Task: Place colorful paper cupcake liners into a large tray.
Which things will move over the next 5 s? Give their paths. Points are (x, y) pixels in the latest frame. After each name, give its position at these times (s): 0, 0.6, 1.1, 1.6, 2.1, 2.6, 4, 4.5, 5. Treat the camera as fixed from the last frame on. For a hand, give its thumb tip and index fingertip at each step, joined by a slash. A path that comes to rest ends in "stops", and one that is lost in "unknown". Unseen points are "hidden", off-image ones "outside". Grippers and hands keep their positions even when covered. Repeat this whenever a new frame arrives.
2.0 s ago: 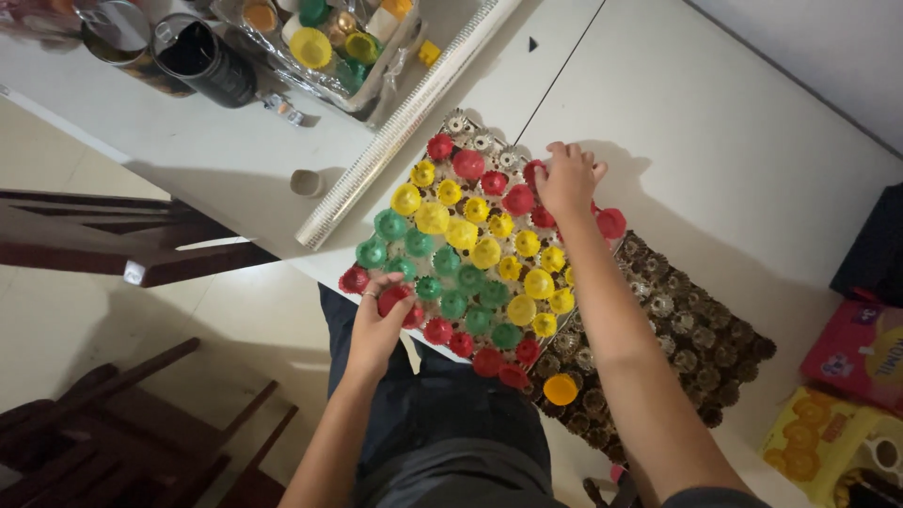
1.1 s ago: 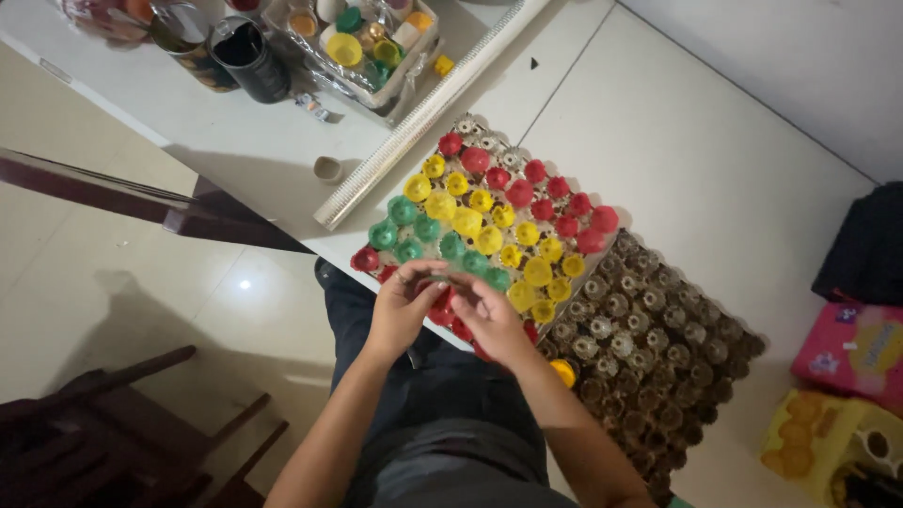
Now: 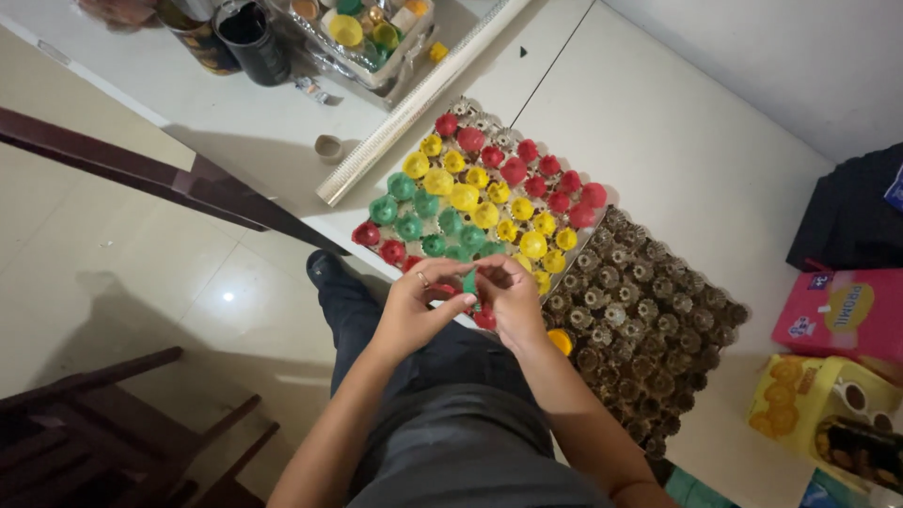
stack of red cupcake liners: (444, 289) (450, 305) (457, 303) (470, 286) (395, 281) (375, 281) (384, 273) (388, 277) (411, 269)
red cupcake liner: hidden hidden hidden (492, 278) (524, 163) (516, 144) (514, 147) stops
left hand: (468, 300)/(467, 270) (477, 316)/(466, 282) (474, 315)/(470, 280) (486, 294)/(487, 259) (404, 279)/(403, 257) (381, 274)/(380, 259) (392, 267)/(391, 248) (397, 274)/(397, 254) (415, 265)/(418, 244)
right hand: (476, 276)/(479, 268) (483, 280)/(488, 272) (494, 277)/(502, 271) (504, 263)/(512, 259) (535, 155)/(535, 149) (514, 146)/(524, 138) (523, 148)/(525, 138) (524, 161)/(509, 159) (526, 161)/(519, 160)

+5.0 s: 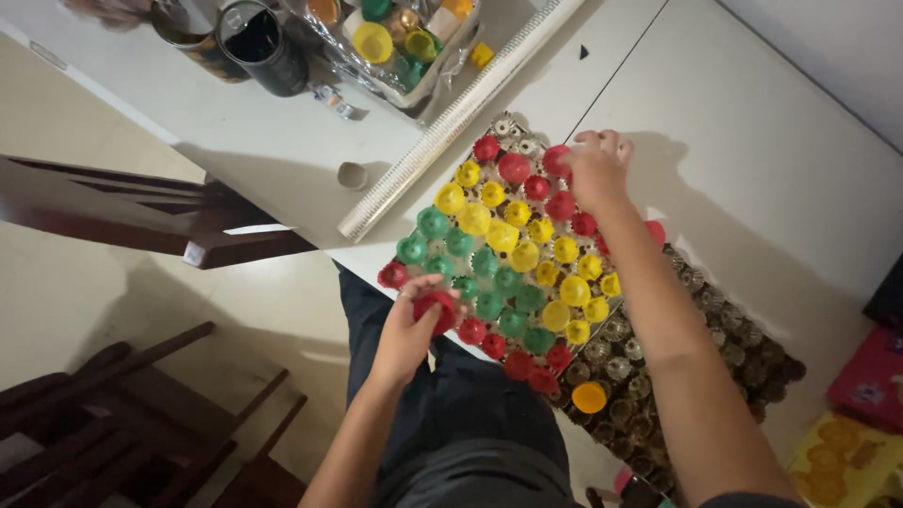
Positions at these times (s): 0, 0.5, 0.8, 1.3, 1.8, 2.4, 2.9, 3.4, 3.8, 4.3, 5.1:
stack of red cupcake liners: (435, 310) (461, 308) (469, 310) (417, 302) (388, 302) (391, 293) (391, 294) (394, 295) (399, 294) (433, 279) (429, 287)
red cupcake liner: hidden hidden hidden (517, 172) (536, 141) (532, 135) (535, 139) (533, 140) (530, 142) stops
left hand: (439, 306)/(443, 280) (467, 302)/(471, 279) (484, 305)/(481, 292) (432, 296)/(430, 285) (399, 290)/(397, 281) (403, 284)/(400, 274) (403, 286)/(401, 275) (407, 289)/(406, 275) (409, 289)/(410, 273) (431, 257)/(445, 253) (431, 274)/(438, 264)
right hand: (570, 169)/(562, 166) (497, 292)/(502, 283) (490, 311)/(499, 303) (526, 189)/(528, 185) (538, 146)/(546, 136) (529, 136)/(540, 129) (555, 140)/(545, 131) (554, 161)/(530, 147) (546, 158)/(527, 154) (525, 182)/(532, 174) (448, 291)/(452, 281)

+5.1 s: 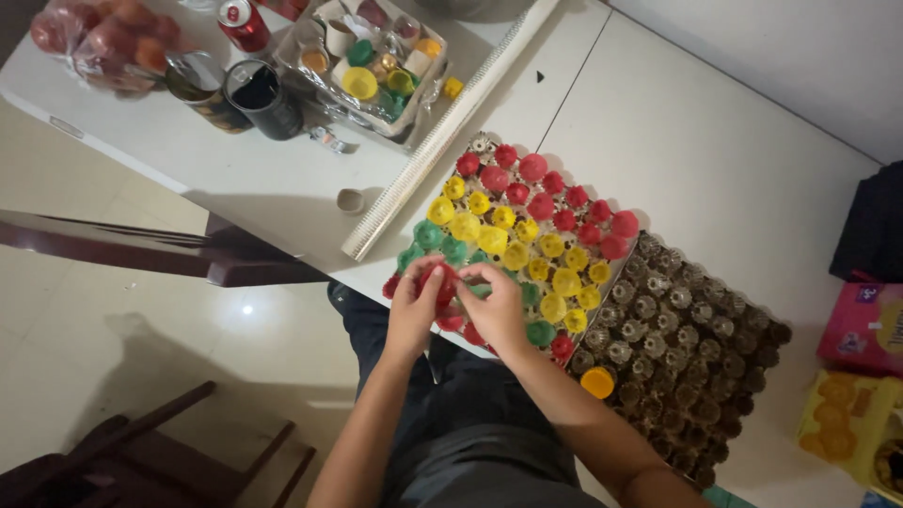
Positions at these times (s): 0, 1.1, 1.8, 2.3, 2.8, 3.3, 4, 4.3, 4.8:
stack of red cupcake liners: (439, 284) (385, 310) stops
left hand: (440, 271)/(445, 263) (376, 290)/(378, 281) (377, 287)/(380, 280) stops
right hand: (457, 285)/(459, 275) (489, 137)/(498, 130) (493, 134)/(499, 126) (491, 136)/(497, 126) (500, 138)/(482, 135) (503, 150)/(482, 146) (501, 144)/(484, 148) (502, 144)/(483, 145) (513, 144)/(492, 128)

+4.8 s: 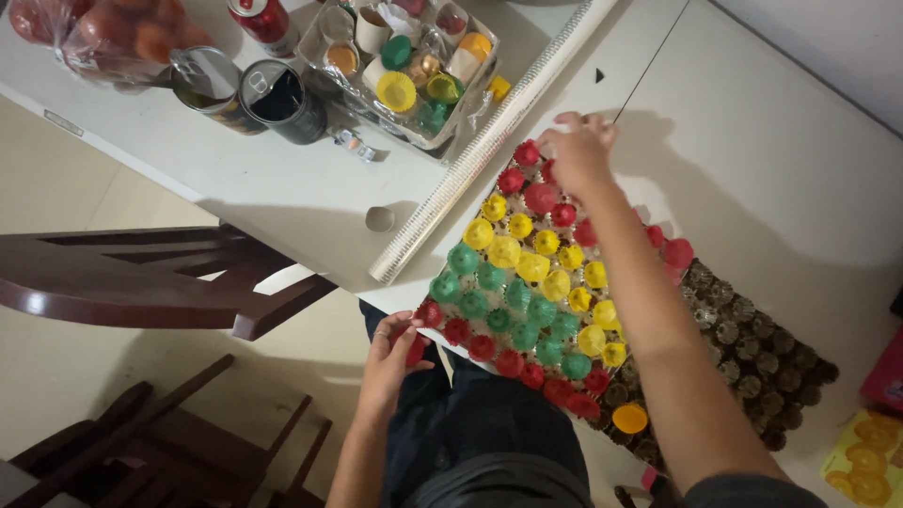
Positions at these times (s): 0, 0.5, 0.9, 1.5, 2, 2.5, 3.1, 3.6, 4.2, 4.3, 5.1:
stack of red cupcake liners: (413, 350) (417, 349) (420, 353) (430, 361) (428, 363) (427, 365) (428, 366) (428, 365) (490, 306) hidden hidden
red cupcake liner: (591, 189) (591, 189) (591, 189) (590, 193) (579, 195) hidden hidden hidden hidden hidden (604, 206)
left hand: (411, 329)/(412, 315) (416, 328)/(418, 314) (418, 331)/(419, 317) (429, 340)/(429, 325) (427, 342)/(427, 327) (426, 344)/(427, 329) (428, 345)/(429, 329) (427, 343)/(428, 327) (503, 300)/(497, 272) (520, 271)/(521, 241) (510, 226)/(511, 216)
right hand: (563, 170)/(540, 149) (578, 185)/(558, 180) (605, 192)/(581, 180) (597, 207)/(580, 198) (593, 208)/(571, 198) (568, 224)/(534, 210) (550, 215)/(533, 205) (541, 196)/(548, 178) stops

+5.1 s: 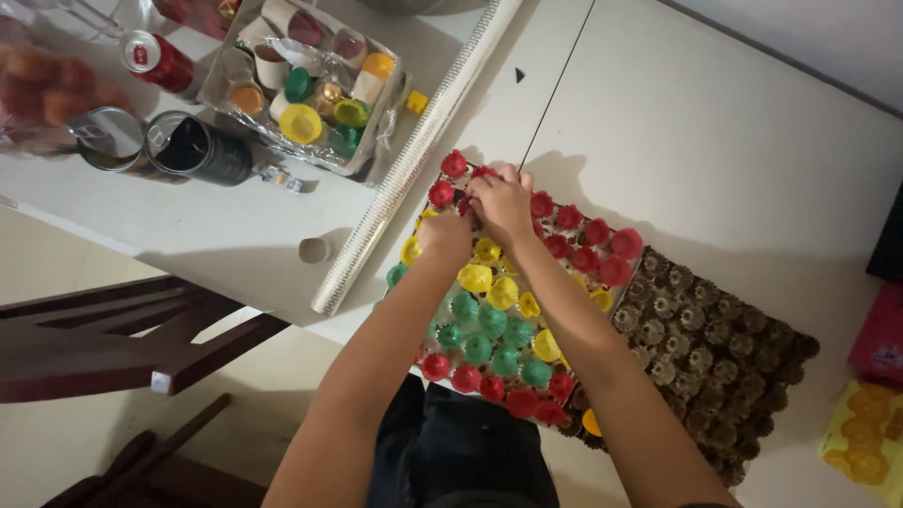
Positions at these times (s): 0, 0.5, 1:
red cupcake liner: (540, 205) (517, 193) (517, 192)
right hand: (473, 201)/(473, 189) (533, 205)/(514, 199) (518, 205)/(518, 207)

